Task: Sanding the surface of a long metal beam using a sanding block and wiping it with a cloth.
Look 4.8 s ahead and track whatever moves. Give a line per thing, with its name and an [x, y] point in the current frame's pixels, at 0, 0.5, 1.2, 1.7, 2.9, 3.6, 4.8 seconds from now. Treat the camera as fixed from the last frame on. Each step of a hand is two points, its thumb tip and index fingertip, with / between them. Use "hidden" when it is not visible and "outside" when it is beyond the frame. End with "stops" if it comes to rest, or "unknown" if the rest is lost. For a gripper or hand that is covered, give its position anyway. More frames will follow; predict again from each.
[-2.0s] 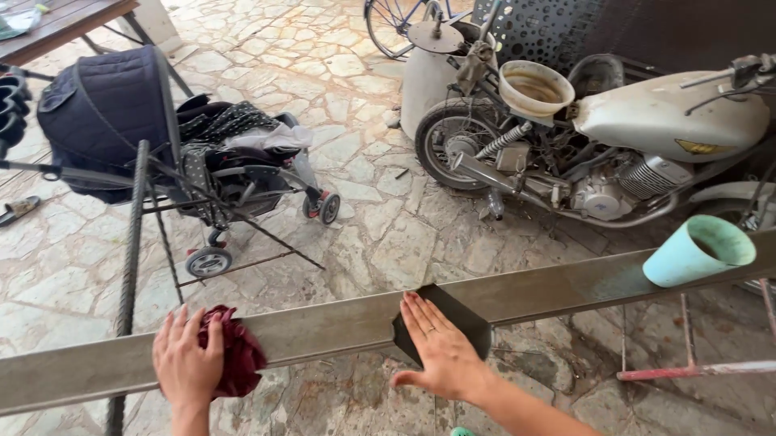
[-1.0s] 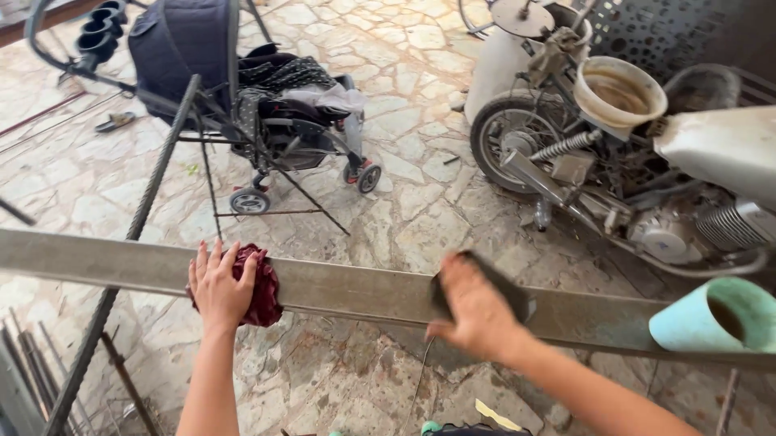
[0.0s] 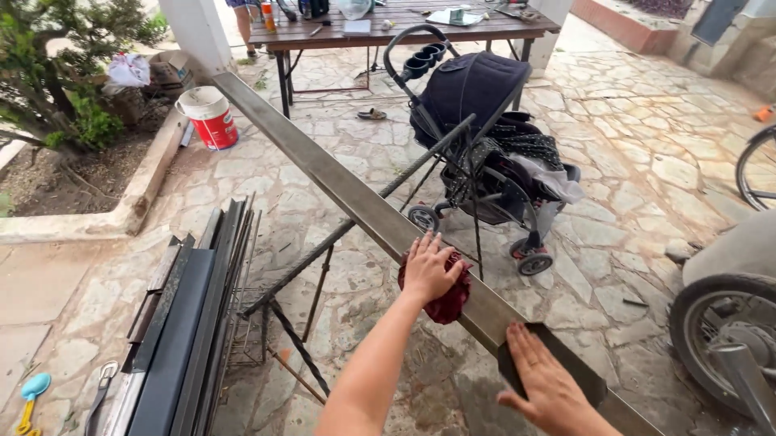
black sandpaper sheet: [552, 367] [516, 335] [513, 309] [496, 334] [537, 363] [554, 383] [608, 397]
right hand: [499, 391]/[514, 327] [467, 352]/[486, 298] [471, 317]/[500, 281] [453, 330]/[495, 293] [494, 353]/[546, 328] [507, 372]/[564, 346] [552, 365]/[609, 356]

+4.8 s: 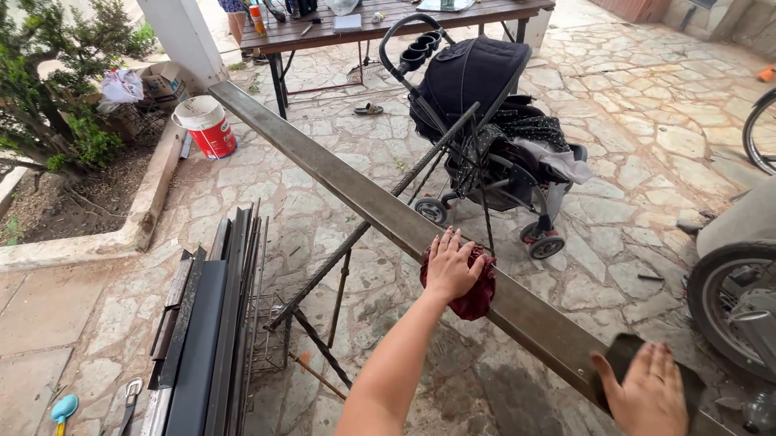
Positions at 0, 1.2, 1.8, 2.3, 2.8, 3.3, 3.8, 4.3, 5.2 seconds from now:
black sandpaper sheet: [647, 381] [654, 417] [682, 406] [684, 414] outside outside outside outside outside
crumpled maroon cloth: [462, 281] [461, 281] [458, 279] [459, 277] [456, 277] [589, 368] stops
left hand: [485, 257]/[473, 242] [484, 262]/[472, 248] [480, 260]/[468, 247] [477, 258]/[468, 245] [478, 257]/[467, 246] [658, 371]/[640, 356] [666, 373]/[634, 359] stops
right hand: [587, 353]/[644, 339] [579, 385]/[649, 366] [613, 365]/[677, 360] [617, 379]/[689, 371] [611, 419]/[686, 390] outside outside [665, 432]/[730, 406] [671, 421]/[735, 414]

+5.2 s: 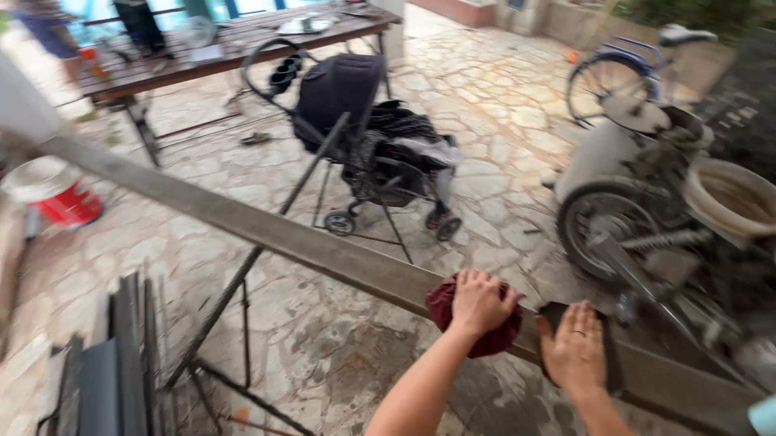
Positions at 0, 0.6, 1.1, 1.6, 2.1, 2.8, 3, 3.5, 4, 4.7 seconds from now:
black sandpaper sheet: [580, 346] [647, 379] [613, 363] [578, 384] [593, 345] [605, 370] [639, 364] [635, 396] [650, 372] [592, 350]
left hand: [519, 290]/[498, 287] [507, 289]/[492, 286] [508, 290]/[491, 289] [506, 286]/[490, 286] [502, 289]/[484, 285] [507, 289]/[485, 287] stops
right hand: [535, 328]/[573, 304] [579, 343]/[636, 328] [551, 349]/[607, 326] [526, 398]/[561, 337] [531, 358]/[557, 310] [558, 393]/[569, 328] [574, 356]/[601, 315] [584, 396]/[607, 340] [585, 376]/[617, 330] [543, 363]/[556, 309]

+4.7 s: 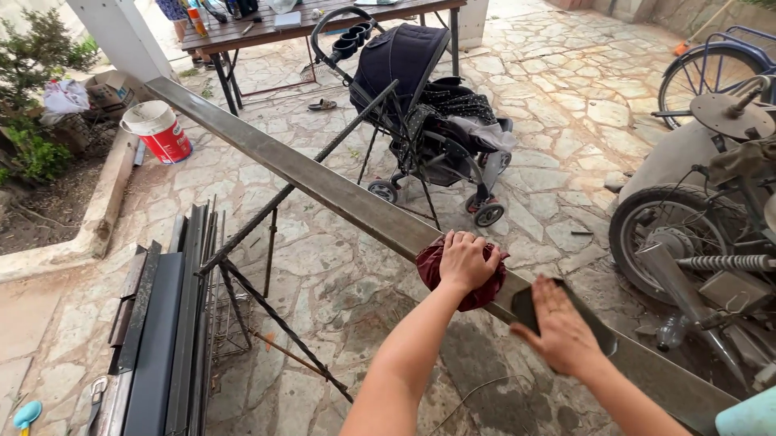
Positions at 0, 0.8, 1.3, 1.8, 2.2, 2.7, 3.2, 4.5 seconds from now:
black sandpaper sheet: [563, 320] [571, 335] [616, 380] outside outside outside outside outside
crumpled maroon cloth: [462, 271] [463, 272] [457, 269] [506, 306] [601, 370] [582, 348] stops
left hand: [499, 249]/[484, 248] [499, 250]/[484, 247] [498, 249]/[481, 247] [553, 288]/[532, 280] [635, 348]/[625, 335] [744, 414]/[731, 365] outside outside/[739, 361]
right hand: [511, 322]/[539, 278] [519, 337]/[543, 288] [576, 402]/[578, 343] outside outside outside outside outside

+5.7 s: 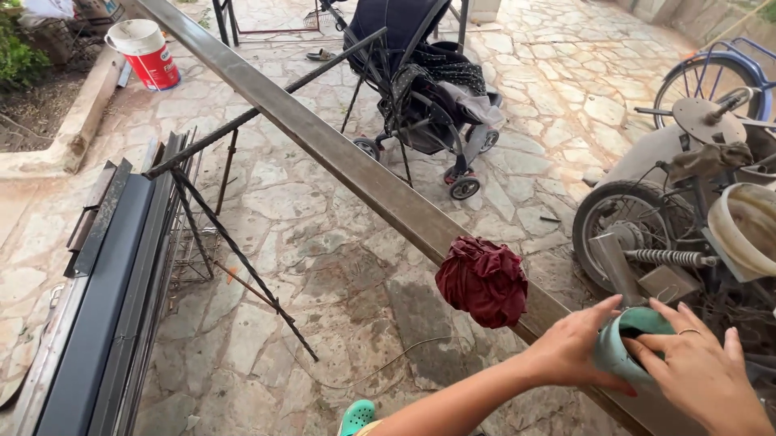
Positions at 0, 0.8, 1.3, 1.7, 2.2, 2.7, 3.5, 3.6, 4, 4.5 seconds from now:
black sandpaper sheet: [640, 344] [569, 253] [589, 179] [671, 328] [597, 348] [635, 378] [601, 375] outside [691, 435] [697, 416]
mint green plastic cup: [633, 345] [552, 263] [447, 185] [427, 191] [432, 184] stops
left hand: [627, 397]/[620, 297] [560, 298]/[535, 227] [460, 209]/[431, 161] [441, 218]/[415, 169] [433, 262]/[416, 215] [533, 271]/[521, 235] [527, 265]/[516, 251] stops
right hand: [630, 345]/[620, 351] [592, 248]/[580, 241] [640, 183]/[644, 182] [718, 321]/[728, 310] [565, 351]/[606, 351] [585, 333]/[653, 341] [545, 343]/[631, 342] [629, 381]/[720, 408] [614, 386]/[715, 401] [634, 348]/[722, 378]

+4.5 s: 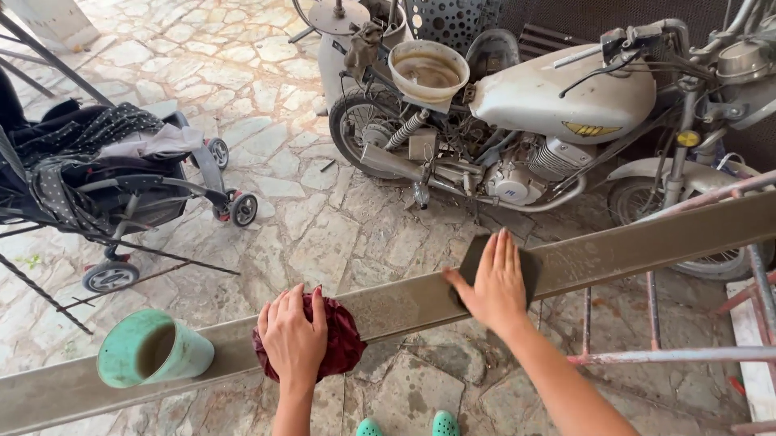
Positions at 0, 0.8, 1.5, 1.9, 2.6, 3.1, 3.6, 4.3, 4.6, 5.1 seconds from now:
black sandpaper sheet: [495, 274] [456, 279] [459, 296] [427, 305] [531, 258] [495, 262] [448, 270] [546, 286] [405, 323] [512, 300]
right hand: [433, 271]/[483, 232] [399, 266]/[455, 237] [409, 285]/[466, 256] [380, 293]/[437, 257] [475, 223]/[538, 220] [440, 240]/[505, 227] [398, 272]/[454, 241] [485, 260]/[546, 247] [354, 332]/[401, 274] [457, 324]/[498, 264]

